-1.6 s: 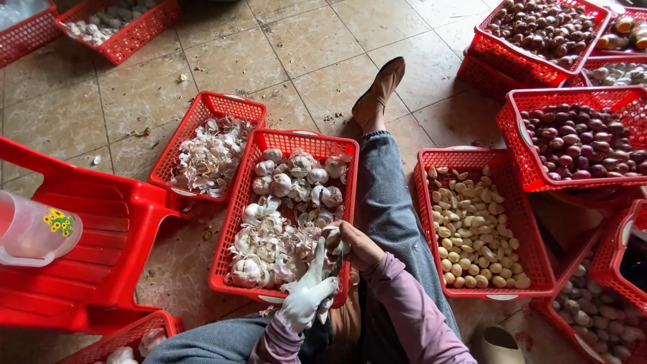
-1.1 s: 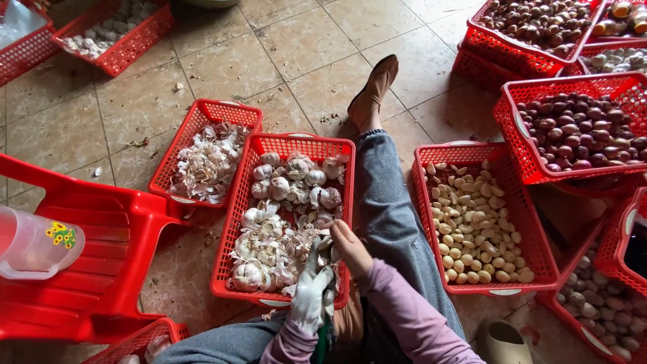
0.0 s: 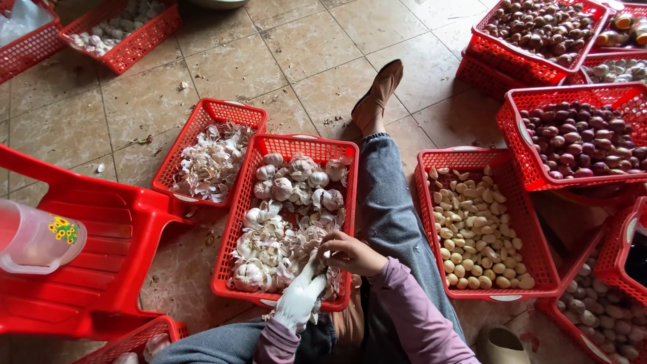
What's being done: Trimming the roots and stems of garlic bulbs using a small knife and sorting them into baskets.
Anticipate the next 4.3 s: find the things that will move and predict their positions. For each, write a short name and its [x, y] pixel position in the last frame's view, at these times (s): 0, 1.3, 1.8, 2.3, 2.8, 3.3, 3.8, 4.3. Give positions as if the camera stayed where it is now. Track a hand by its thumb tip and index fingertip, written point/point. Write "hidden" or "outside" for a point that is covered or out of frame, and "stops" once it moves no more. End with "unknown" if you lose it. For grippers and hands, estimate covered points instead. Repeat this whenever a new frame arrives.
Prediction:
left hand: [320, 279]/[320, 250] [326, 271]/[319, 237] [319, 266]/[311, 241] [318, 266]/[322, 242] [329, 275]/[317, 239] [318, 267]/[309, 240] [307, 263]/[301, 235] [306, 260]/[304, 238]
right hand: [327, 263]/[319, 258] [333, 240]/[326, 237] [327, 248]/[327, 250] [327, 256]/[320, 251] [334, 245]/[322, 232] [330, 248]/[322, 237] [331, 250]/[321, 232] [325, 251]/[320, 232]

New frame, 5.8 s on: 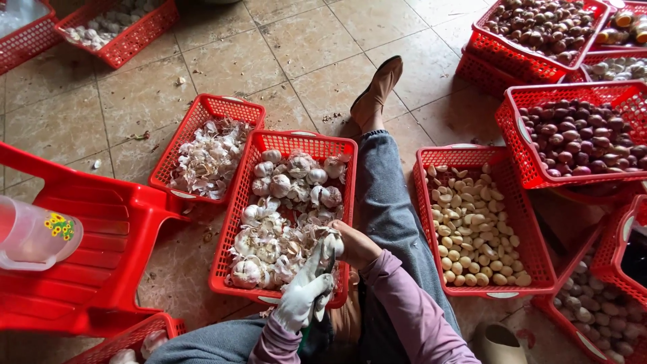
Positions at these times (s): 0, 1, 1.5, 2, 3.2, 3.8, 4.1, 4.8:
small green-handled knife: [318, 288] [314, 295] [308, 302] [310, 281] [302, 287] [317, 279] [320, 278] [313, 281]
garlic bulb: [332, 243] [323, 246] [327, 256] [332, 255] stops
left hand: [329, 280]/[332, 240] [298, 256]/[302, 269] [313, 269]/[317, 241] [316, 300]/[333, 276] [315, 280]/[304, 235] [327, 273]/[319, 238] [328, 275]/[325, 242] [324, 268]/[315, 235]
right hand: [336, 225]/[327, 229] [331, 235]/[319, 231] [323, 245]/[315, 243] [328, 236]/[316, 234] [331, 242]/[314, 232] [331, 243]/[317, 233] [332, 240]/[320, 233] [332, 248]/[318, 232]

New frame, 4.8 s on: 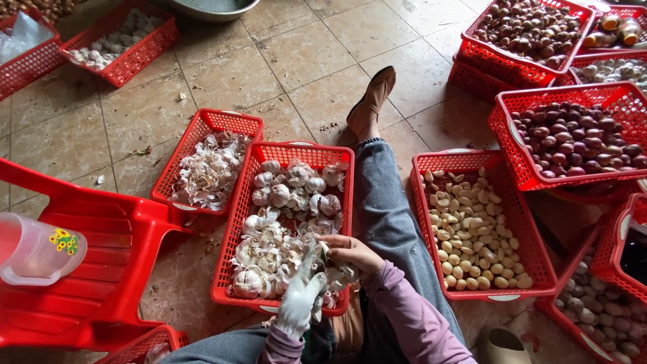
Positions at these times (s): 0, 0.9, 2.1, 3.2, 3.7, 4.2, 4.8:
small green-handled knife: [312, 288] [313, 284] [293, 294] [316, 298] [307, 301] [323, 295] [321, 297]
garlic bulb: [335, 266] [333, 265] [335, 267] [339, 264] [386, 245] [336, 248] [328, 256]
left hand: [323, 276]/[313, 242] [320, 273]/[315, 244] [291, 269]/[282, 243] [324, 277]/[319, 246] [311, 270]/[308, 244] [335, 285]/[326, 246] [332, 280]/[321, 251]
right hand: [331, 255]/[317, 240] [329, 255]/[323, 249] [327, 265]/[318, 253] [335, 242]/[327, 239] [396, 208]/[394, 205] [342, 227]/[328, 238] [334, 237]/[324, 243]

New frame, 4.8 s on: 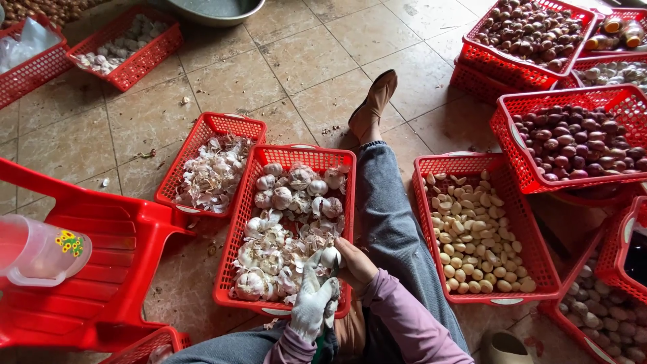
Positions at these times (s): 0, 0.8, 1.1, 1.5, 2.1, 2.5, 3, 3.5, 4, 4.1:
small green-handled knife: [323, 298] [319, 306] [313, 306] [311, 301] [312, 303] [313, 303] [301, 301] [319, 302] [315, 301] [304, 305]
garlic bulb: [331, 258] [348, 247] [354, 245] [332, 258] [328, 264] [328, 260] [396, 247] [327, 245] [322, 252] [327, 251]
left hand: [334, 282]/[323, 253] [309, 271]/[314, 288] [309, 275]/[323, 266] [308, 271]/[310, 241] [299, 266]/[312, 252] [309, 269]/[312, 246] [300, 265]/[306, 251] [323, 278]/[317, 247] [303, 269]/[305, 251] [296, 269]/[302, 256]
right hand: [336, 239]/[327, 245] [352, 219]/[347, 231] [349, 233]/[345, 210] [327, 249]/[319, 249] [326, 257]/[315, 248] [321, 260]/[318, 245] [407, 214]/[390, 199] [334, 250]/[325, 227] [325, 257]/[334, 244] [341, 251]/[341, 237]

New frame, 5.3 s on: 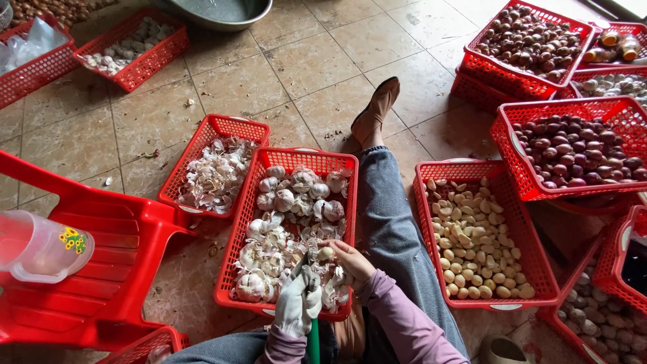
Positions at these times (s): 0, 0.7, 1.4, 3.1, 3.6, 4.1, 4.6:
small green-handled knife: [309, 305] [297, 305] [305, 305] [316, 289] hidden hidden hidden
garlic bulb: [327, 255] [332, 264] [331, 260] [322, 254] [338, 247] [332, 268] [332, 252]
left hand: [305, 270]/[312, 270] [289, 265]/[281, 249] [304, 268]/[309, 264] [328, 278]/[318, 248] unknown
right hand: [331, 245]/[319, 244] [331, 259]/[325, 249] [331, 254]/[323, 250] [335, 255]/[326, 243] [339, 252]/[331, 237] [328, 256]/[331, 244] [330, 250]/[324, 243]

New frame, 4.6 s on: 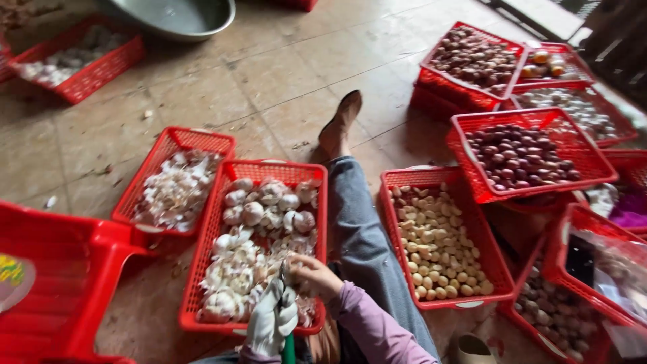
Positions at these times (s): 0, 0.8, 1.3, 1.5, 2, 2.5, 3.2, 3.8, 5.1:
small green-handled knife: hidden [276, 307] [270, 330] [264, 332] [280, 313] [273, 329] [273, 329] [267, 330] [278, 326]
garlic bulb: [294, 273] [291, 281] [289, 282] [291, 287] [293, 283] [289, 282] [287, 282] [293, 281] [286, 277]
right hand: [292, 271]/[285, 265] [292, 276]/[285, 272] [296, 270]/[281, 271] [292, 287]/[282, 277] [293, 276]/[286, 269] [292, 279]/[280, 268] [288, 282]/[277, 270] [293, 283]/[289, 268] [286, 284]/[287, 275]

